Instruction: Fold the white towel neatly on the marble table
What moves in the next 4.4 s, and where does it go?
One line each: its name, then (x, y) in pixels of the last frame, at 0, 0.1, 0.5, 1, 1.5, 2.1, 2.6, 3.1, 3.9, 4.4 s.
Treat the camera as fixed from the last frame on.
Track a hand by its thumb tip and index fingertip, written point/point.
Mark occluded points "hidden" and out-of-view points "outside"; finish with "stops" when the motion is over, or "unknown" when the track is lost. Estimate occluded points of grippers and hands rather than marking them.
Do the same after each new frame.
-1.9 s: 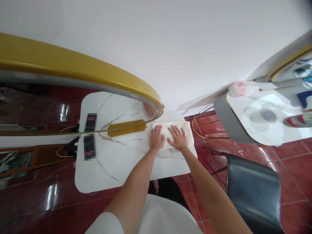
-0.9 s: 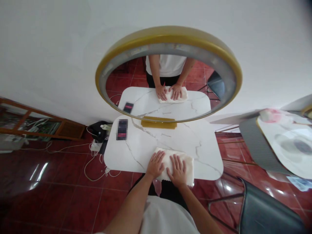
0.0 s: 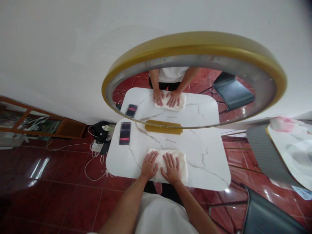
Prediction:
folded white towel: (166, 166) (166, 162) (165, 152) (165, 146) (165, 147) (160, 160) (158, 165) (156, 152) (156, 144) (155, 152)
right hand: (163, 168)/(164, 156) (163, 164)/(164, 153) (163, 155)/(164, 144) (162, 148)/(165, 138) (162, 148)/(164, 138) (158, 162)/(159, 151) (156, 166)/(157, 155) (154, 154)/(155, 144) (154, 146)/(155, 136) (153, 155)/(155, 145)

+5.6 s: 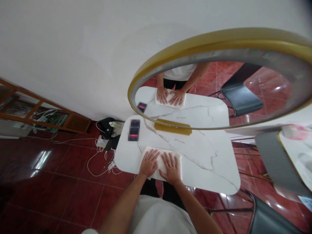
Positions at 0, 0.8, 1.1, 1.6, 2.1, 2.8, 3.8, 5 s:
folded white towel: (161, 164) (138, 158) (134, 158) (138, 160) (162, 166) (172, 159) (173, 145) (193, 174)
left hand: (156, 162)/(160, 153) (132, 156)/(137, 147) (128, 155)/(133, 146) (133, 158)/(137, 148) (157, 164)/(161, 154) (166, 157)/(170, 148) (169, 143)/(172, 136) (186, 172)/(191, 162)
right hand: (161, 168)/(162, 155) (137, 163)/(138, 149) (133, 162)/(134, 148) (138, 165)/(138, 151) (162, 171)/(162, 158) (172, 164)/(172, 151) unknown

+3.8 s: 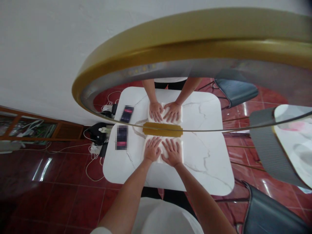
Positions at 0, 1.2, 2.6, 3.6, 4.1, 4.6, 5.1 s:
folded white towel: (164, 150) (185, 179) (180, 152) (187, 161) (201, 178) (204, 158) (204, 142)
left hand: (159, 148)/(162, 140) (179, 177)/(182, 166) (176, 150)/(178, 141) (182, 160)/(184, 150) unknown

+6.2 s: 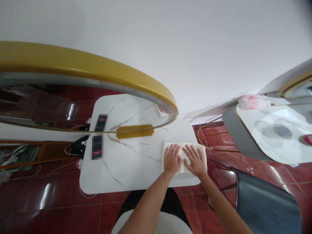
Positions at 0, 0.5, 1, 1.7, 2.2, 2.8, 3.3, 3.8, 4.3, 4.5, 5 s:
folded white towel: (184, 158) (169, 172) (137, 176) (135, 162) (135, 151) (134, 156) (132, 171) (119, 175) (99, 179) (99, 179) (114, 179)
left hand: (180, 157)/(181, 146) (165, 171)/(167, 160) (133, 174)/(135, 164) (131, 163)/(132, 152) (132, 152)/(133, 143) (131, 157)/(132, 147) (128, 170)/(129, 160) (116, 173)/(117, 163) (96, 178)/(99, 168) (95, 178)/(98, 168) (111, 177)/(111, 167)
right hand: (186, 159)/(184, 148) (171, 173)/(170, 162) (140, 177)/(137, 166) (136, 165)/(136, 154) unknown

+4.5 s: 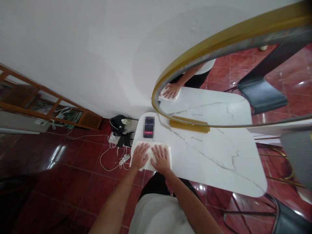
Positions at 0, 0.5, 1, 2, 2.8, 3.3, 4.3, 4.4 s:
folded white towel: (151, 156) (167, 161) (184, 165) (187, 144) (187, 141) (188, 149) (196, 166) (196, 165)
left hand: (146, 154)/(150, 146) (162, 158)/(164, 149) (179, 162)/(183, 152) (182, 143)/(185, 135) (183, 141)/(186, 133) (184, 148)/(186, 139) (192, 166)/(194, 155) (192, 164)/(194, 154)
right hand: (153, 159)/(153, 148) (169, 163)/(168, 153) (186, 167)/(186, 156) (186, 148)/(188, 137) (187, 145)/(188, 135) (188, 152)/(189, 142) (197, 171)/(197, 160) (198, 169)/(197, 158)

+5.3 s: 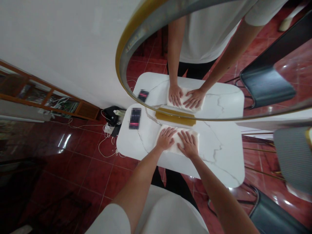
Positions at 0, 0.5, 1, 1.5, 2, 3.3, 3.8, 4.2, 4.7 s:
folded white towel: (177, 140) (180, 150) (194, 165) (210, 165) (216, 147) (224, 159) (205, 165) (176, 160) (170, 153)
left hand: (174, 139)/(177, 131) (175, 149)/(179, 140) (189, 163)/(192, 153) (206, 163)/(210, 154) (210, 144)/(215, 136) (219, 156)/(224, 148) (200, 162)/(206, 154) (170, 157)/(175, 149) (164, 149)/(168, 141)

